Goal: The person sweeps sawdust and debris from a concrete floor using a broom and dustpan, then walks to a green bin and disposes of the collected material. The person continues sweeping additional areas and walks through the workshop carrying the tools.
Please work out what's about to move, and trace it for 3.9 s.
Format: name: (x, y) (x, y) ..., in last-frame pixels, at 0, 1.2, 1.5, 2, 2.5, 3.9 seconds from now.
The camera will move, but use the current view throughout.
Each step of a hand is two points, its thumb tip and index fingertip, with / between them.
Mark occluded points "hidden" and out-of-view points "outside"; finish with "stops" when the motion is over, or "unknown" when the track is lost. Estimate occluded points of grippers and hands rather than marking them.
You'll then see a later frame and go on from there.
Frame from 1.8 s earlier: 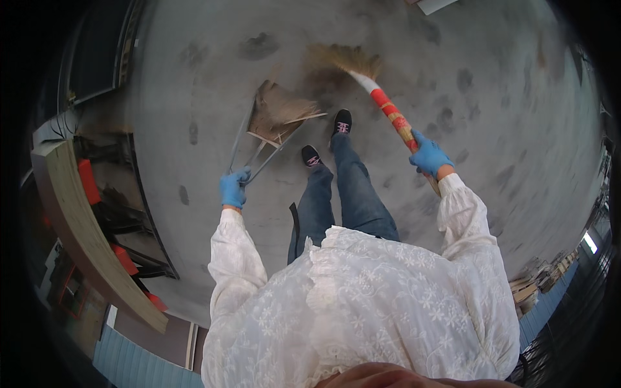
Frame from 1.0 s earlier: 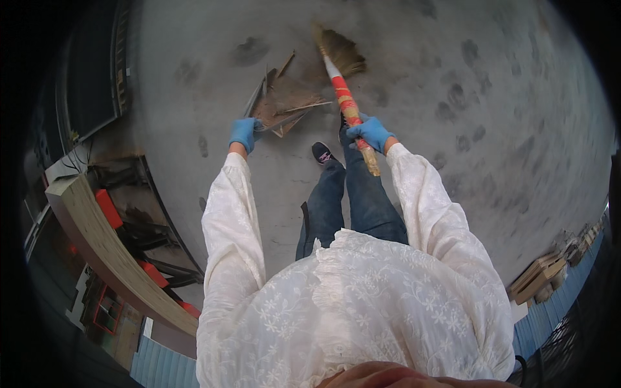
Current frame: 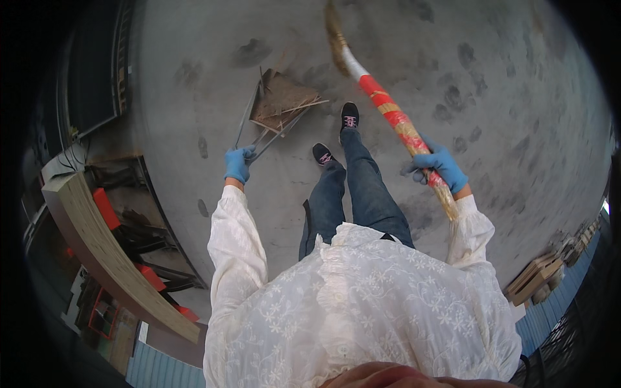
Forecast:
straw broom with red handle: (375, 92) (272, 93) (281, 94) (312, 112) (304, 112) (346, 121)
long-handled metal dustpan: (278, 107) (255, 146) (254, 146) (257, 140) (257, 138) (251, 194)
left hand: (246, 151)/(249, 146) (242, 194)/(243, 190) (241, 192)/(241, 189) (243, 176)/(244, 174) (240, 164)/(242, 164) (263, 266)/(262, 264)
right hand: (419, 161)/(414, 138) (311, 131)/(306, 127) (313, 129)/(311, 128) (359, 170)/(357, 159) (326, 164)/(330, 144) (377, 162)/(376, 152)

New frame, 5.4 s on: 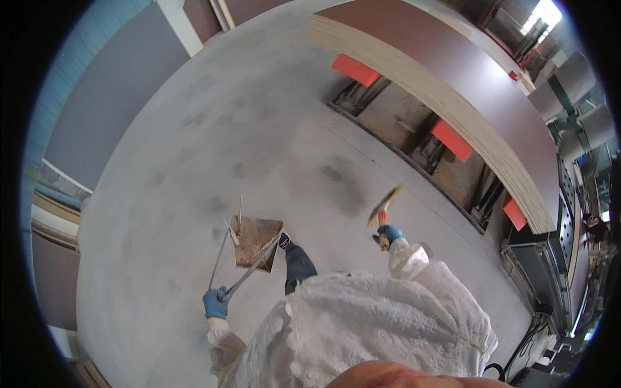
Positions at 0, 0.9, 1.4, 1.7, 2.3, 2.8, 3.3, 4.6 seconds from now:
straw broom with red handle: (382, 214) (248, 96) (244, 56) (258, 36) (289, 16) (328, 7) (364, 1) (453, 29)
long-handled metal dustpan: (256, 244) (177, 131) (187, 69) (207, 41) (256, 10) outside outside (439, 17)
left hand: (219, 292)/(218, 296) (147, 150)/(148, 150) (165, 76)/(165, 76) (185, 43)/(187, 44) (244, 6)/(245, 7) outside outside (432, 10)/(432, 11)
right hand: (380, 228)/(380, 227) (244, 103)/(250, 107) (235, 63)/(239, 66) (250, 40)/(254, 42) (280, 18)/(281, 20) (321, 6)/(322, 9) outside/(358, 1) (448, 24)/(449, 27)

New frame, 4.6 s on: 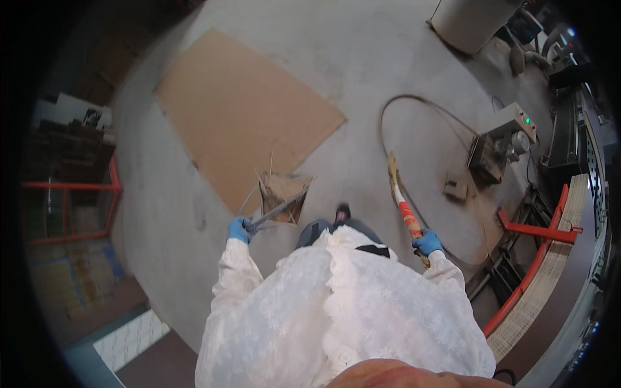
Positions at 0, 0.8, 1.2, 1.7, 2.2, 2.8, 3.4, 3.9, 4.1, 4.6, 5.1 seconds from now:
straw broom with red handle: (404, 207) (387, 43) (376, 11) outside outside outside outside outside stops
long-handled metal dustpan: (282, 198) (297, 50) (299, 16) outside outside outside outside outside stops
left hand: (245, 224)/(248, 221) (272, 51)/(276, 52) (277, 16)/(280, 18) outside outside outside outside outside outside outside outside
right hand: (414, 246)/(416, 239) (398, 56)/(401, 59) (386, 15)/(388, 18) outside outside outside outside outside stops

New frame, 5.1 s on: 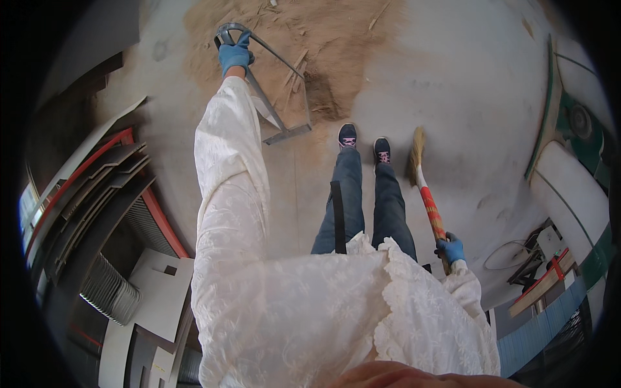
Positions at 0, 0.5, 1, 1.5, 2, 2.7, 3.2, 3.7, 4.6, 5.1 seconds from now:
straw broom with red handle: (425, 192) (424, 189) (424, 189) (422, 189) (416, 184) (399, 217) (391, 240) (374, 271) (302, 296) (271, 305)
long-handled metal dustpan: (281, 107) (269, 127) (276, 123) (281, 146) (384, 58) (491, 198) (451, 265) (411, 287) (341, 315) (304, 319)
left hand: (248, 32)/(244, 45) (241, 16)/(234, 30) (254, 28)/(235, 38) (259, 33)/(238, 29) (426, 34)/(415, 29) (502, 197)/(504, 195) (468, 272)/(464, 266) (426, 299)/(423, 295) (348, 325)/(348, 321) (308, 327)/(309, 325)
right hand: (440, 242)/(444, 233) (434, 236)/(437, 227) (429, 234)/(432, 224) (412, 221)/(414, 216) (395, 196)/(393, 197) (388, 205)/(386, 207) (397, 233)/(395, 233) (387, 267)/(384, 265) (310, 296)/(311, 294) (277, 305)/(277, 303)

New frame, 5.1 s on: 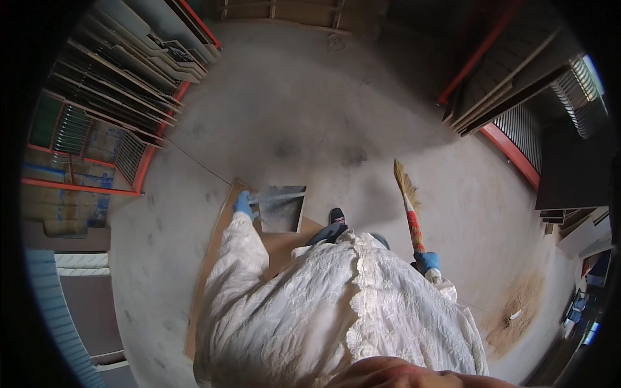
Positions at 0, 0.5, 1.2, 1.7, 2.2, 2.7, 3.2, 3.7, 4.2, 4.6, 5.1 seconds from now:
straw broom with red handle: (411, 215) (401, 109) (387, 56) (401, 53) (400, 62) (400, 69) (403, 66) (405, 62) (403, 64) (404, 63) (405, 71)
long-handled metal dustpan: (280, 209) (300, 70) (321, 40) (353, 36) (358, 34) (359, 43) (368, 36) (380, 32) (383, 34) (387, 35) (391, 38)
left hand: (245, 191)/(250, 193) (273, 55)/(275, 62) (309, 29)/(311, 34) (342, 28)/(342, 33) (344, 33)/(345, 35) (339, 38)/(340, 40) (351, 26)/(352, 30) (367, 18)/(368, 22) (370, 21)/(372, 26) (372, 20)/(374, 25) (381, 21)/(383, 26)
right hand: (416, 255)/(416, 257) (407, 132)/(408, 137) (392, 74)/(392, 77) (404, 65)/(408, 69) (389, 71)/(389, 73) (386, 76)/(389, 82) (390, 73)/(392, 79) (391, 67)/(394, 73) (388, 68)/(390, 75) (389, 67)/(391, 73) (388, 76)/(390, 82)

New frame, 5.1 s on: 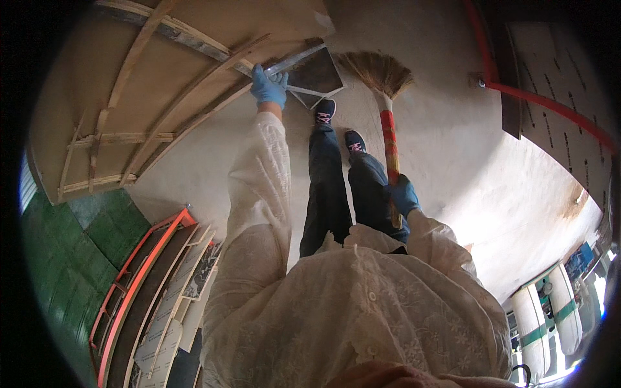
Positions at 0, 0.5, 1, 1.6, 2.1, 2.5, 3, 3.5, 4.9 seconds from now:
straw broom with red handle: (387, 117) (391, 128) (385, 155) (345, 180) (260, 167) (267, 150) (316, 118) (330, 125) (347, 111)
long-handled metal dustpan: (310, 74) (314, 102) (274, 136) (255, 166) (245, 218) (256, 205) (258, 180) (260, 182) (264, 174)
left hand: (256, 67)/(269, 64) (282, 132)/(286, 131) (267, 200)/(266, 201) (239, 232)/(242, 231) (248, 264)/(248, 263) (249, 264)/(252, 263) (243, 255)/(244, 257) (248, 249)/(249, 249) (239, 244)/(240, 246)
right hand: (388, 187)/(394, 183) (396, 200)/(401, 194) (391, 224)/(395, 216) (372, 242)/(372, 233) (299, 186)/(302, 190) (302, 162)/(300, 151) (353, 134)/(354, 125) (382, 164)/(380, 148) (383, 150)/(388, 138)

